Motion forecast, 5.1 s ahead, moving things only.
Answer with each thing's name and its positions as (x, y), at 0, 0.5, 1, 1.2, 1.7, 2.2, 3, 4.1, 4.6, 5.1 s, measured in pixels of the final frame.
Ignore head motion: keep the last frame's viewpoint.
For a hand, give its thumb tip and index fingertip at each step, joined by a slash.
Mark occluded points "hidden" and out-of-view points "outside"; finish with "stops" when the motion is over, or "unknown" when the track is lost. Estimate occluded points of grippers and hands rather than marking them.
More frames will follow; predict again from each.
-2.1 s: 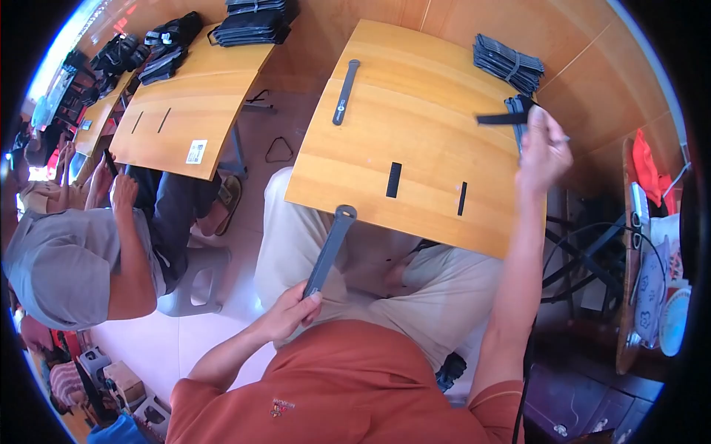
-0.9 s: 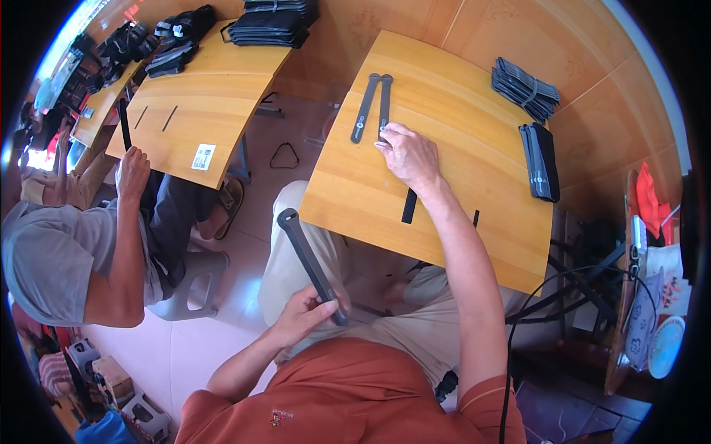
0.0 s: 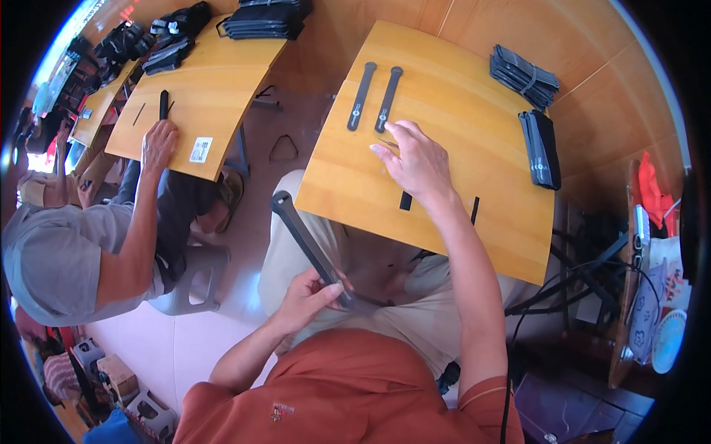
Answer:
stack of gray hook-and-loop straps: (311, 249) (308, 231) (316, 241) (317, 242) (315, 244) (307, 257) (314, 290) (317, 243) (324, 240) (329, 238)
left hand: (338, 285)/(344, 277) (354, 256)/(350, 234) (364, 272)/(360, 243) (366, 272)/(361, 246) (365, 272)/(361, 247) (368, 272)/(360, 250) (366, 270)/(360, 255) (358, 285)/(359, 268) (366, 295)/(363, 279) (362, 301)/(366, 281)
right hand: (378, 147)/(393, 130) (381, 273)/(374, 255) (388, 283)/(387, 267) (391, 286)/(389, 270) (391, 284)/(387, 271) (390, 281)/(385, 265) (384, 274)/(380, 255) (382, 291)/(368, 282) (389, 296)/(373, 286) (381, 300)/(370, 291)

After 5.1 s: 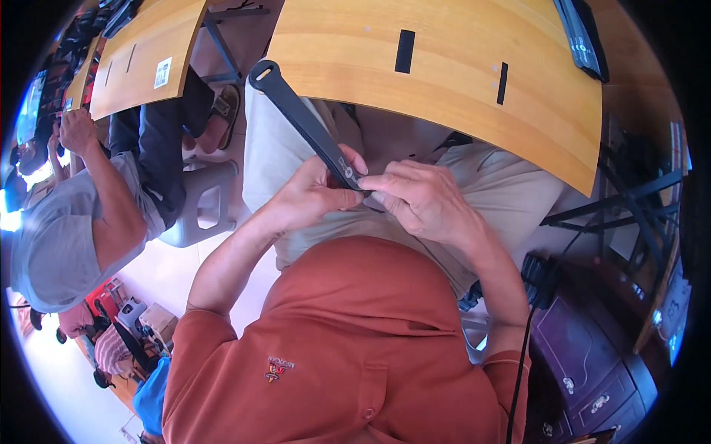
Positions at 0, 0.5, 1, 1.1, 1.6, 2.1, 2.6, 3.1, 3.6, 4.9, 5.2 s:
stack of gray hook-and-loop straps: (308, 124) (330, 115) (337, 112) (392, 123) (358, 120) (363, 163) (339, 148) (312, 140) (293, 116) (291, 143) (288, 146)
gray hook-and-loop strap: hidden hidden hidden (382, 184) (498, 64) outside outside outside outside stops
thin metal pick: hidden hidden (390, 203) (423, 193) (544, 111) (614, 62) hidden hidden hidden (385, 172) (383, 173)
left hand: (360, 200)/(363, 173) (360, 196)/(367, 177) (350, 213)/(366, 198) (347, 215)/(366, 203) (352, 196)/(365, 188) (344, 221)/(338, 227) (320, 198)/(348, 202) (334, 195)/(351, 185) (337, 166)/(350, 148) (365, 173)/(359, 138) (362, 172)/(356, 139)
right hand: (384, 198)/(368, 186) (372, 189)/(371, 182) (384, 191)/(384, 186) (396, 177)/(398, 171) (351, 216)/(354, 199) unknown

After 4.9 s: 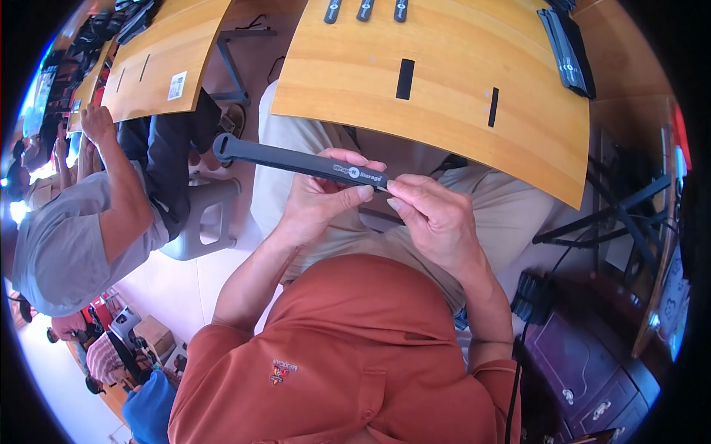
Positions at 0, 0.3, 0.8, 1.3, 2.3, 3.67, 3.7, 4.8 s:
stack of gray hook-and-loop straps: (300, 162) (298, 165) (296, 165) (296, 200) (308, 176) (336, 149) (336, 151) (343, 181)
thin metal pick: (386, 191) (383, 191) (383, 191) (379, 186) (371, 200) (402, 221) (403, 220) hidden
left hand: (367, 192)/(362, 160) (365, 191)/(360, 161) (364, 190)/(358, 160) (365, 189)/(354, 167) (361, 207)/(364, 192) (372, 222)/(378, 209) (372, 226)/(379, 214) (336, 231)/(337, 243)
right hand: (394, 201)/(392, 186) (393, 202)/(391, 187) (393, 201)/(389, 186) (388, 196)/(385, 175) (396, 213)/(381, 200) (381, 216)/(377, 210) (383, 214)/(380, 209) (571, 12)/(573, 10)

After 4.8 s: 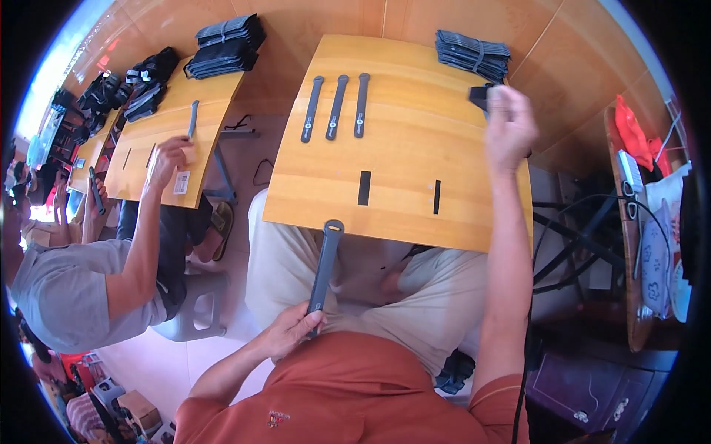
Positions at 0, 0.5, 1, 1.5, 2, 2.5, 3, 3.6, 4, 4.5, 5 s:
stack of gray hook-and-loop straps: (323, 274) (316, 269) (314, 258) (301, 238) (299, 237) (291, 245) (290, 248) (283, 278) (289, 289) (296, 292) (308, 264)
gray hook-and-loop strap: (480, 95) (403, 107) (396, 105) stops
thin metal pick: hidden hidden hidden hidden (390, 269) (362, 282) (358, 282) (356, 272) (353, 270) (356, 269) hidden
left hand: (319, 314)/(322, 325) (326, 311)/(335, 306) (336, 300)/(343, 290) (335, 272)/(340, 256) (344, 277)/(349, 254) (338, 276)/(338, 254) (338, 278)/(337, 254) (342, 276)/(334, 258) (342, 273)/(336, 258) (345, 276)/(340, 264) (347, 303)/(349, 290)
right hand: (494, 93)/(496, 90) (405, 138)/(403, 134) (397, 137)/(395, 129) (370, 237)/(372, 213) (361, 272)/(356, 259) (365, 295)/(363, 278) (366, 293)/(364, 279) (368, 288)/(365, 273) (363, 282)/(361, 271) (366, 282)/(362, 268) (376, 303)/(360, 298)

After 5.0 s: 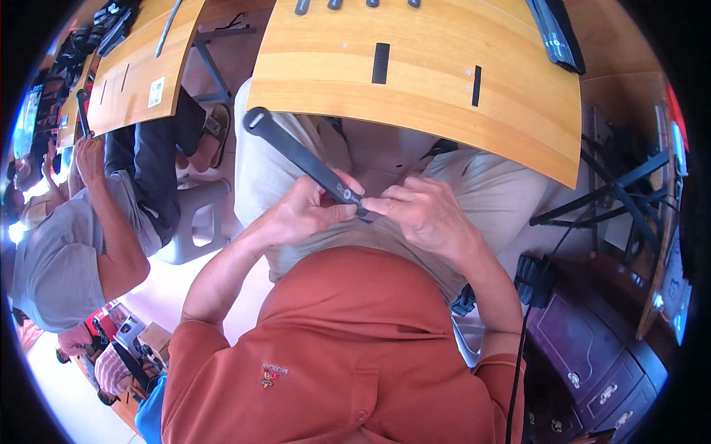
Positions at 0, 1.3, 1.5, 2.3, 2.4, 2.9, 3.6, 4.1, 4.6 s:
stack of gray hook-and-loop straps: (306, 161) (328, 167) (325, 165) (325, 152) (323, 151) (400, 192) (348, 172) (307, 174) (308, 156)
gray hook-and-loop strap: hidden hidden hidden hidden hidden (502, 89) outside outside (462, 4)
left hand: (355, 210)/(358, 193) (359, 236)/(360, 205) (357, 234)/(360, 203) (357, 226)/(361, 212) (358, 223)/(361, 212) (357, 256)/(359, 254) (353, 255)/(360, 241) (362, 231)/(366, 219) (366, 217)/(368, 200)
right hand: (392, 211)/(371, 203) (369, 232)/(368, 226) (371, 229)/(369, 223) (359, 218)/(360, 207) (360, 218)/(360, 208) (549, 28)/(541, 28) outside (459, 16)/(462, 13) (462, 44)/(470, 28)

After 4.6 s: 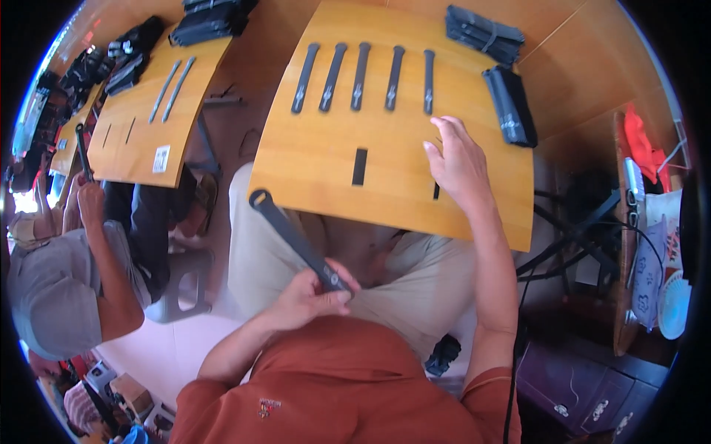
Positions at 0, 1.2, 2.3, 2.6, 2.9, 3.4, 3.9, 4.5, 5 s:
stack of gray hook-and-loop straps: (300, 242) (282, 257) (277, 258) (275, 265) (276, 279) (284, 300) (290, 308) (287, 290) (291, 248)
left hand: (347, 293)/(349, 279) (340, 278)/(336, 259) (337, 276)/(333, 260) (339, 277)/(335, 262) (340, 276)/(335, 267) (340, 283)/(331, 278) (340, 288)/(330, 287) (339, 299)/(332, 291) (341, 283)/(337, 273)
right hand: (430, 141)/(437, 125) (358, 284)/(360, 274) (352, 286)/(353, 274) (353, 286)/(352, 272) (353, 283)/(354, 268) (354, 283)/(355, 272) (354, 286)/(354, 280) (366, 291)/(353, 283) (361, 287)/(353, 278)

